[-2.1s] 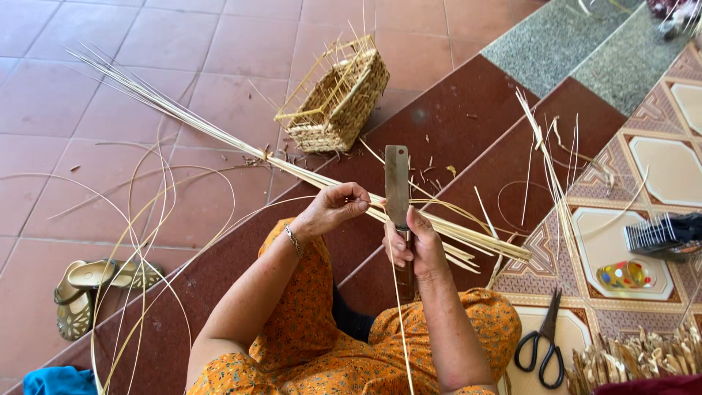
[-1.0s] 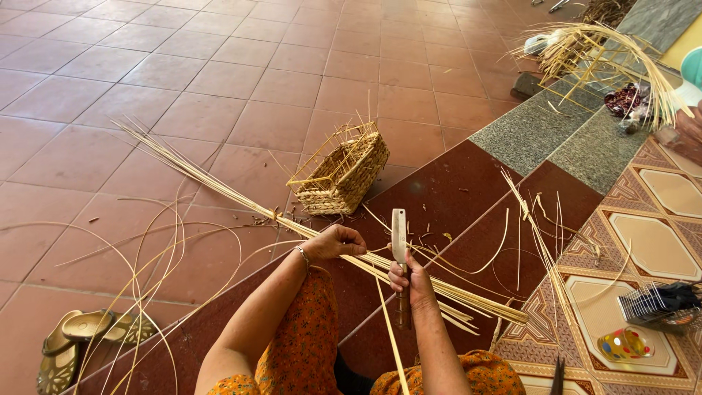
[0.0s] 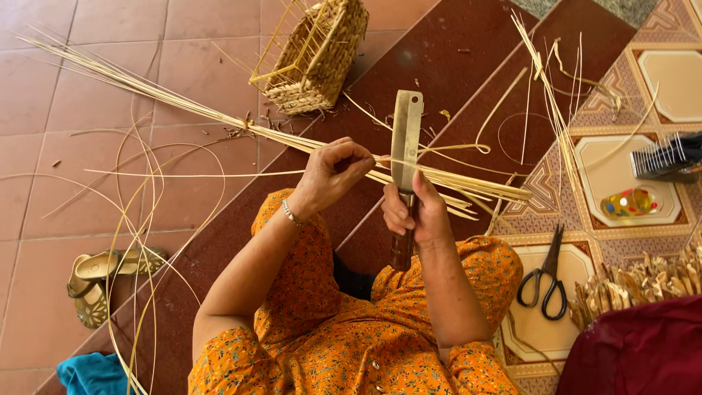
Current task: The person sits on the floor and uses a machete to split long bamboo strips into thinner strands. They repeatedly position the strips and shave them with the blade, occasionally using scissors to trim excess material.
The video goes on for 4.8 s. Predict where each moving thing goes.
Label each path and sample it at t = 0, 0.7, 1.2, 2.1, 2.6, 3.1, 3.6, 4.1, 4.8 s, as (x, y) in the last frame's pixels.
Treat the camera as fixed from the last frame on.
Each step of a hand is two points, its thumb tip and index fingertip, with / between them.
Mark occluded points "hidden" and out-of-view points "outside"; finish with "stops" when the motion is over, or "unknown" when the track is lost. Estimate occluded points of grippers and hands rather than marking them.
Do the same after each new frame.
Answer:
machete knife with wooden handle: (405, 176) (436, 213) (465, 248) (431, 196) (478, 192) (390, 219) (411, 194) (419, 179) (414, 163)
long split bamboo strip: (381, 160) (494, 372) (388, 277) (379, 232) (360, 209) (377, 210) (368, 191) (368, 178) (350, 165)
left hand: (371, 162)/(368, 161) (349, 386)/(349, 359) (379, 269)/(374, 257) (369, 229)/(364, 225) (354, 212)/(351, 208) (372, 213)/(361, 207) (354, 189)/(351, 188) (349, 177)/(346, 177) (341, 158)/(344, 158)
right hand: (424, 169)/(382, 161) (467, 381)/(396, 371) (481, 270)/(432, 248) (447, 186)/(412, 181) (492, 193)/(455, 170) (404, 224)/(374, 210) (425, 189)/(390, 187) (433, 169)/(402, 166) (423, 145)/(398, 146)

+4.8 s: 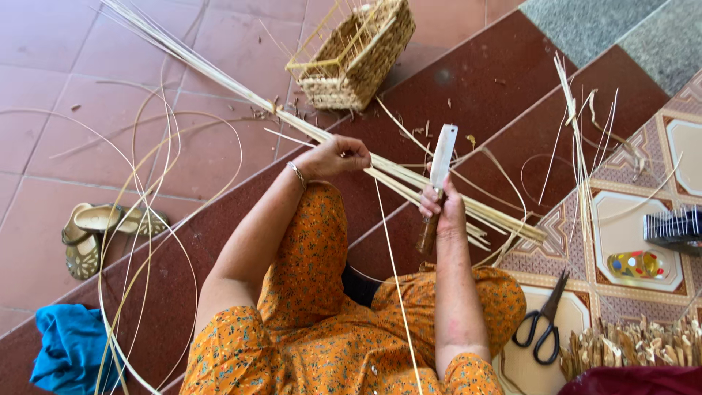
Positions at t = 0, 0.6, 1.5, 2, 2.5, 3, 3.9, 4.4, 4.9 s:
machete knife with wooden handle: (438, 184) (409, 183) (401, 195) (407, 201) (410, 209) (413, 214) (423, 216) (424, 216) (432, 217)
long split bamboo strip: (375, 173) (394, 152) (386, 182) (385, 188) (380, 200) (378, 206) (375, 201) (377, 200) (381, 191)
left hand: (370, 164)/(371, 164) (380, 151)/(378, 148) (381, 181)/(382, 177) (379, 191)/(379, 186) (374, 202)/(375, 195) (376, 205)/(377, 199) (370, 202)/(375, 198) (373, 195)/(372, 191) (373, 185)/(372, 185)
right hand: (451, 168)/(426, 164) (421, 172)/(395, 153) (410, 185)/(390, 183) (419, 183)/(391, 184) (421, 184)/(392, 182) (423, 188)/(396, 188) (438, 190)/(410, 185) (438, 189)/(414, 186) (450, 189)/(416, 180)

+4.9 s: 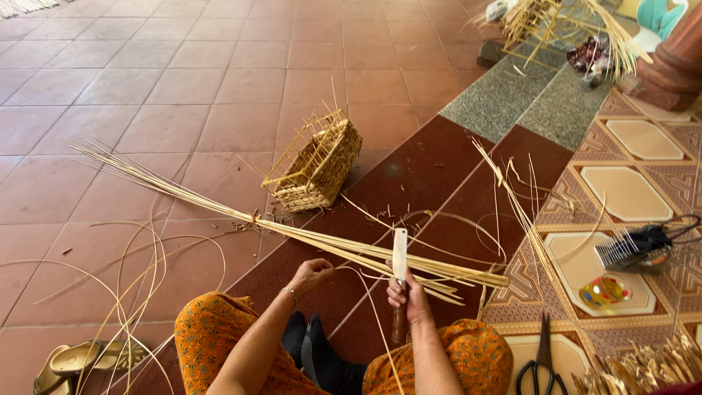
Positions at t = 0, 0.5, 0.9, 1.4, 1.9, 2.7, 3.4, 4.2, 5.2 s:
machete knife with wooden handle: (399, 283) (386, 289) (379, 289) (373, 308) (362, 293) (339, 335) (447, 267) (435, 237) (505, 294)
long split bamboo strip: (351, 269) (364, 272) (371, 273) (385, 248) (384, 250) (373, 215) (336, 241) (214, 276) outside
left hand: (344, 265)/(343, 266) (356, 269)/(355, 268) (360, 276)/(357, 276) (377, 258)/(379, 236) (373, 256)/(371, 259) (362, 224)/(361, 222) (319, 248)/(319, 245) (105, 316)/(105, 318) outside
right hand: (406, 255)/(379, 253) (392, 271)/(367, 274) (392, 280)/(365, 272) (373, 277)/(361, 280) (364, 271)/(351, 281) (338, 319)/(333, 320) (441, 255)/(429, 252) (413, 236)/(414, 238) (492, 276)/(494, 276)

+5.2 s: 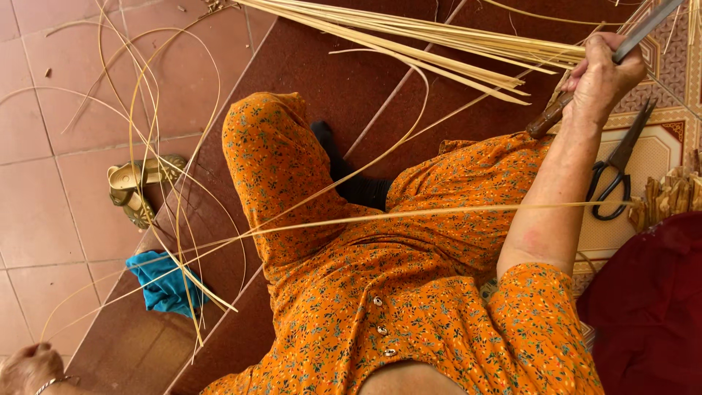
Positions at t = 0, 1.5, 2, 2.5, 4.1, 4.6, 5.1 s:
machete knife with wooden handle: (609, 63) (642, 48) (400, 38) (454, 25) (452, 63) (453, 52) (447, 51)
long split bamboo strip: (250, 233) (260, 137) (286, 135) (285, 133) (159, 72) hidden hidden
left hand: (56, 330)/(41, 332) (264, 147)/(277, 142) (290, 151)/(300, 142) (291, 148)/(301, 141) (164, 104)/(160, 85) unknown
right hand: (599, 34)/(601, 32) (634, 9)/(653, 2) (374, 56)/(353, 67) (416, 36)/(415, 45) (423, 58)/(426, 57) (428, 42)/(428, 50) (422, 32)/(419, 41)

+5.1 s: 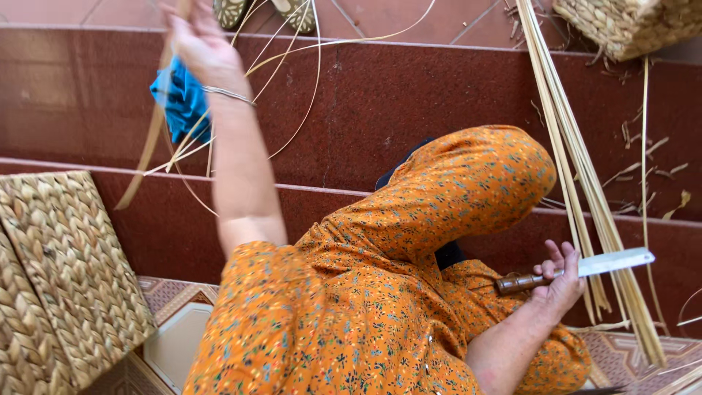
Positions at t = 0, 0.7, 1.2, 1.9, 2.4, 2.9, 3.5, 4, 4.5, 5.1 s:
machete knife with wooden handle: (576, 270) (569, 270) (584, 283) (621, 393) (614, 375) (625, 389) (629, 370) (580, 345) (588, 338) (581, 275)
thin bamboo strip: (645, 187) (645, 187) (645, 187) (645, 187) (589, 227) outside (589, 48) (474, 100) (519, 144) (535, 131)
right hand: (582, 243)/(568, 237) (595, 241)/(569, 231) (595, 255)/(586, 245) outside/(659, 380) outside/(642, 359) outside/(645, 365) outside/(648, 331) (561, 342)/(574, 307) (573, 327)/(576, 302) (586, 287)/(567, 253)

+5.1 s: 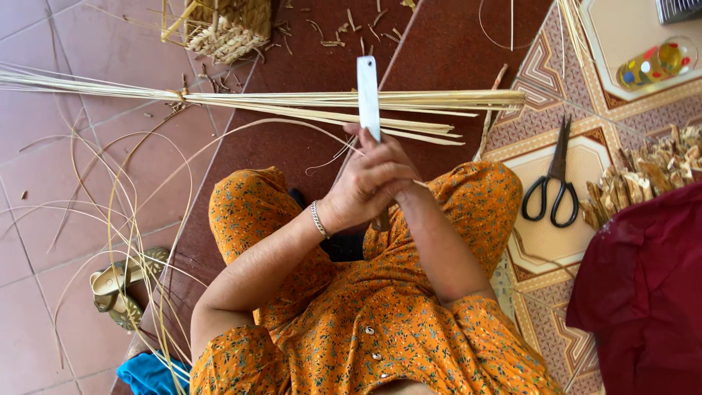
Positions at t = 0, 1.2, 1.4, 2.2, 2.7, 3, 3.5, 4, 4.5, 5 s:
machete knife with wooden handle: (371, 126) (417, 177) (417, 177) (414, 180) (410, 179) (414, 174) (412, 182) (410, 175) stops
thin bamboo strip: (252, 124) (219, 158) (221, 158) (224, 158) (225, 158) (222, 158) stops
left hand: (404, 187)/(412, 174) (382, 158)/(384, 161) (383, 160)/(384, 162) (382, 166)/(379, 168) (385, 168)/(379, 169) (381, 163)/(383, 162) (386, 160)/(375, 162) stops
right hand: (375, 129)/(353, 129) (438, 177)/(394, 150) (439, 177)/(394, 151) (432, 180)/(392, 159) (430, 178)/(393, 159) (432, 171)/(393, 155) (429, 168)/(390, 162) (430, 163)/(392, 160) (431, 164)/(389, 154) (431, 161)/(392, 154)

